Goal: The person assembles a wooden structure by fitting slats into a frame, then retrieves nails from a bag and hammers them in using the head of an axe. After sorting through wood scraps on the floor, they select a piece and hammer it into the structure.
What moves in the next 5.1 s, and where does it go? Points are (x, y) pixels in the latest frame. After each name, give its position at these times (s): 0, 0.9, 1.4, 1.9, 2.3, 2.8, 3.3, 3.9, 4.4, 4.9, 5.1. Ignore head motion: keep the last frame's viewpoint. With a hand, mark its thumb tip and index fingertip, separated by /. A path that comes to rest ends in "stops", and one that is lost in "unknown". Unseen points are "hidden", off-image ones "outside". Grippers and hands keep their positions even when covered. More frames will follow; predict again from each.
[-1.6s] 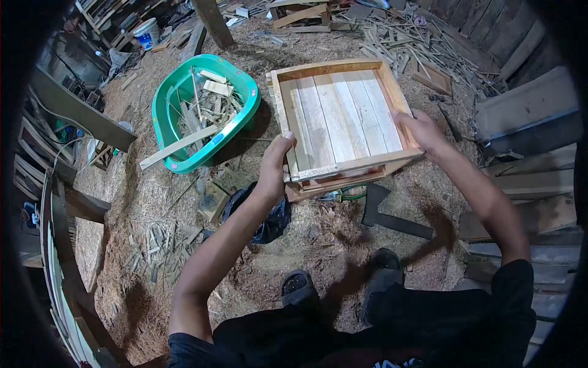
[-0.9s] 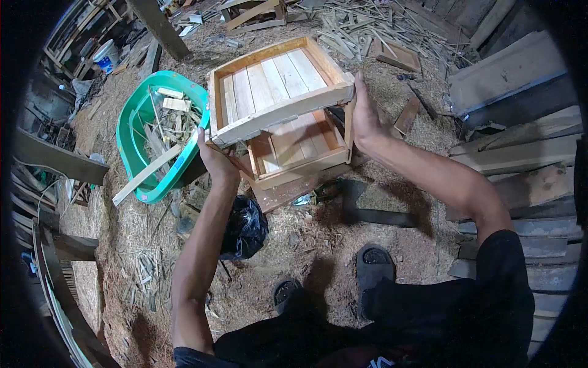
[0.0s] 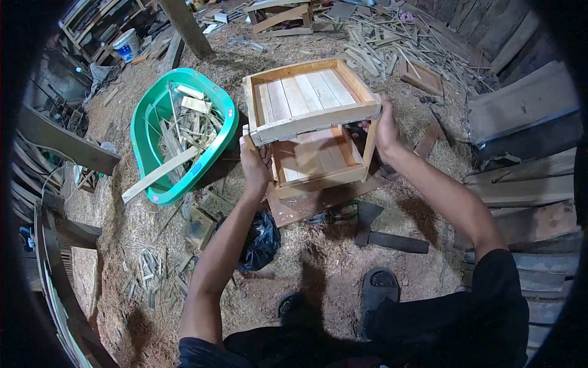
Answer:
two-tier wooden rack: (311, 122) (297, 106) stops
left hand: (238, 138)/(255, 128) (194, 149)/(203, 155) unknown
right hand: (385, 97)/(362, 108) (384, 125)/(387, 131) unknown

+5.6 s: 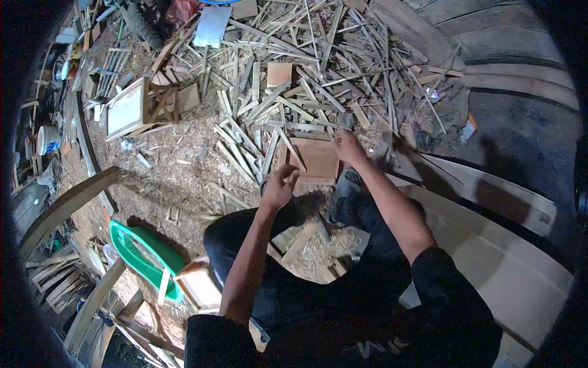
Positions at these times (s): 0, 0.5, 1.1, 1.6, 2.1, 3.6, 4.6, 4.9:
long gray wooden slat: hidden hidden (259, 48) (309, 64) (301, 66) stops
thin pale wooden strip: hidden hidden hidden hidden (294, 114) (306, 98) (313, 117) (314, 118)
tan wooden stick: (291, 150) (291, 150) (291, 150) (291, 150) (291, 150) (292, 147) (289, 139) (288, 137)
left hand: (295, 172)/(294, 171) (306, 117)/(302, 111) (263, 78)/(272, 68) (276, 119)/(272, 114) (285, 129)/(282, 125) (277, 126)/(277, 124) (276, 121)/(273, 121) (275, 121)/(275, 121)
right hand: (333, 139)/(338, 131) (331, 102)/(337, 103) (302, 108)/(290, 100) (323, 89)/(322, 85) (321, 119)/(323, 115) (314, 106)/(323, 100) (310, 103)/(303, 106) (312, 103)/(301, 105)

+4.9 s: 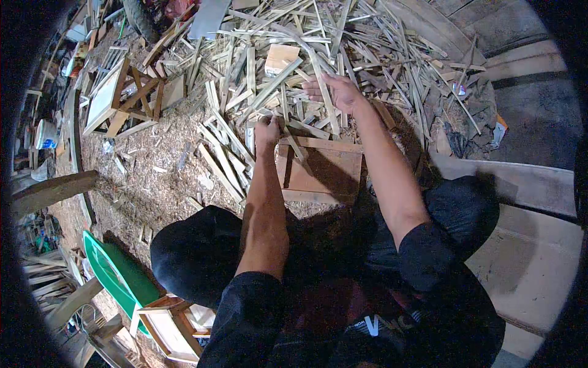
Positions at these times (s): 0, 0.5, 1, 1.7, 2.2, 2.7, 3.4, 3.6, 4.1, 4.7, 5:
thin pale wooden strip: (326, 96) (318, 101) (318, 101) (345, 78) (343, 76) (330, 81) (318, 60) (323, 66) (323, 66) hidden hidden
tan wooden stick: (291, 140) (299, 155) (325, 121) (319, 122) (314, 123) (294, 130) (291, 138) (290, 135) (273, 110) (271, 108) (272, 105)
left hand: (274, 117)/(274, 119) (294, 121)/(290, 119) (320, 112)/(315, 107) (317, 110)/(306, 97) (291, 108)/(276, 102) (281, 117)/(270, 110) (274, 111)/(273, 113) (281, 113)/(278, 114) (277, 116)/(268, 112) (281, 118)/(271, 113) (281, 119)/(270, 114)
right hand: (323, 72)/(308, 79) (320, 105)/(324, 103) (357, 111)/(362, 112) (331, 107)/(342, 100) (321, 95)/(346, 94) (308, 101)/(320, 96) (344, 67)/(340, 72) (319, 85)/(336, 84) (319, 101)/(322, 105) (309, 112)/(316, 97) (305, 121)/(304, 111)

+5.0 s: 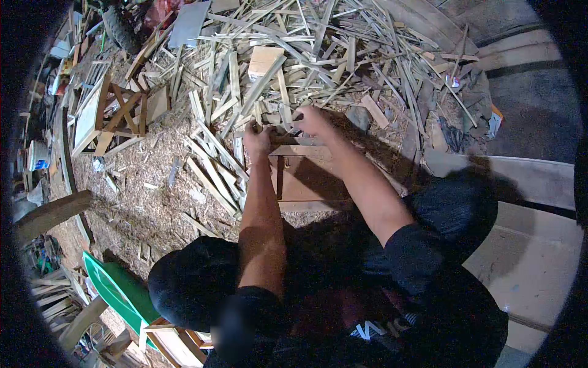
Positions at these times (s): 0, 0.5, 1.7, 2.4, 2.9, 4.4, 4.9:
tan wooden stick: (258, 113) (255, 109) (245, 115) (225, 131) (221, 129) (220, 132) (209, 117)
flat pale wooden slat: (234, 75) (234, 75) (234, 75) (233, 73) (235, 67) (237, 60) (237, 60)
left hand: (269, 127)/(257, 122) (264, 116)/(262, 118) (257, 126)/(244, 120) (232, 139)/(225, 135) (231, 137)/(225, 134) (232, 149)/(228, 148) (221, 134)/(229, 131)
right hand: (294, 126)/(293, 116) (301, 126)/(301, 119) (302, 109)/(303, 104) (236, 93)/(242, 90) (234, 83)/(239, 85) (257, 98)/(255, 84) (235, 105)/(238, 98)

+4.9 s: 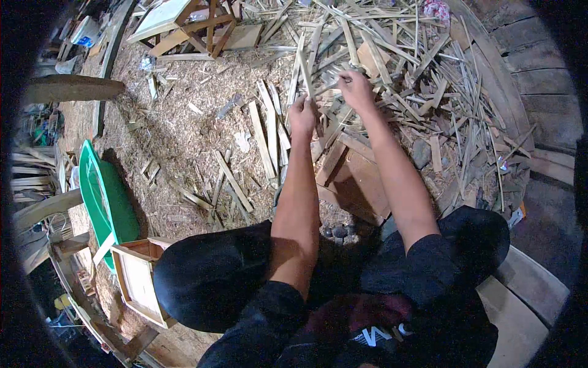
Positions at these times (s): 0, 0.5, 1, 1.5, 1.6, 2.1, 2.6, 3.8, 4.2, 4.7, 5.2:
wide pale wooden slat: hidden hidden (270, 130) (272, 80) (270, 70) (310, 45) (330, 41) (351, 56) (337, 55) stops
narrow pale wooden slat: (297, 68) (297, 68) (297, 68) (297, 68) (297, 68) (297, 68) (297, 68) (297, 68) (296, 69) (291, 60) (324, 48)
short beige wooden slat: hidden hidden hidden hidden hidden hidden (303, 115) (303, 115) (315, 97) (318, 90) (330, 87)
left hand: (310, 97)/(317, 98) (287, 110)/(287, 105) (252, 138)/(252, 133) (257, 103)/(259, 98) (264, 86)/(271, 83) (317, 54)/(314, 52) (326, 49)/(320, 49) (312, 79)/(311, 80) (289, 107)/(281, 102) (289, 94)/(286, 95) (319, 88)/(321, 90)
right hand: (337, 79)/(341, 75) (333, 77)/(339, 67) (283, 134)/(291, 133) (294, 98)/(292, 104) (300, 87)/(295, 92) (351, 71)/(336, 74) (354, 86)/(344, 86) (355, 91)/(349, 91) (333, 87)/(336, 79) (331, 88)/(333, 82) (336, 81)/(335, 81)

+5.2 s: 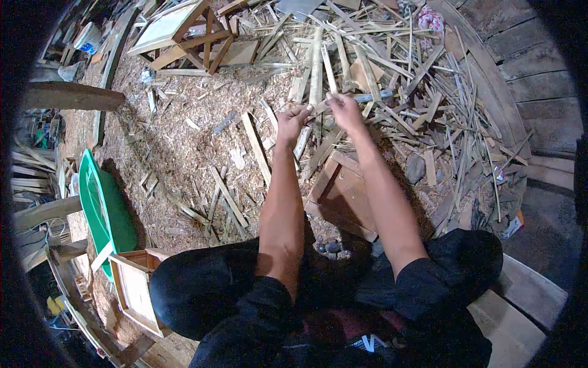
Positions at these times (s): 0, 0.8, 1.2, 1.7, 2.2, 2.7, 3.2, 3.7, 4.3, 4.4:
narrow pale wooden slat: (316, 66) (306, 73) (306, 73) (306, 73) (306, 73) (306, 73) (306, 73) (306, 73) hidden hidden
short beige wooden slat: (320, 108) (308, 115) (306, 115) (285, 99) (276, 116) stops
long yellowish wooden slat: hidden hidden hidden (322, 88) (322, 88) (322, 88) (334, 77) (338, 72) hidden hidden
left hand: (311, 107)/(313, 108) (291, 133)/(285, 129) (296, 131)/(292, 130) (282, 117)/(281, 115) (299, 129)/(299, 127) (320, 155)/(314, 151) (317, 142)/(315, 143) (312, 120)/(313, 125) (323, 78)/(326, 81) (318, 71)/(324, 76)
right hand: (328, 99)/(328, 99) (328, 105)/(332, 99) (329, 105)/(331, 102) (325, 104)/(327, 102) (343, 106)/(345, 104) (359, 98)/(362, 96) (334, 111)/(343, 108) (341, 104)/(340, 105) (342, 116)/(342, 113) (345, 130)/(346, 128)

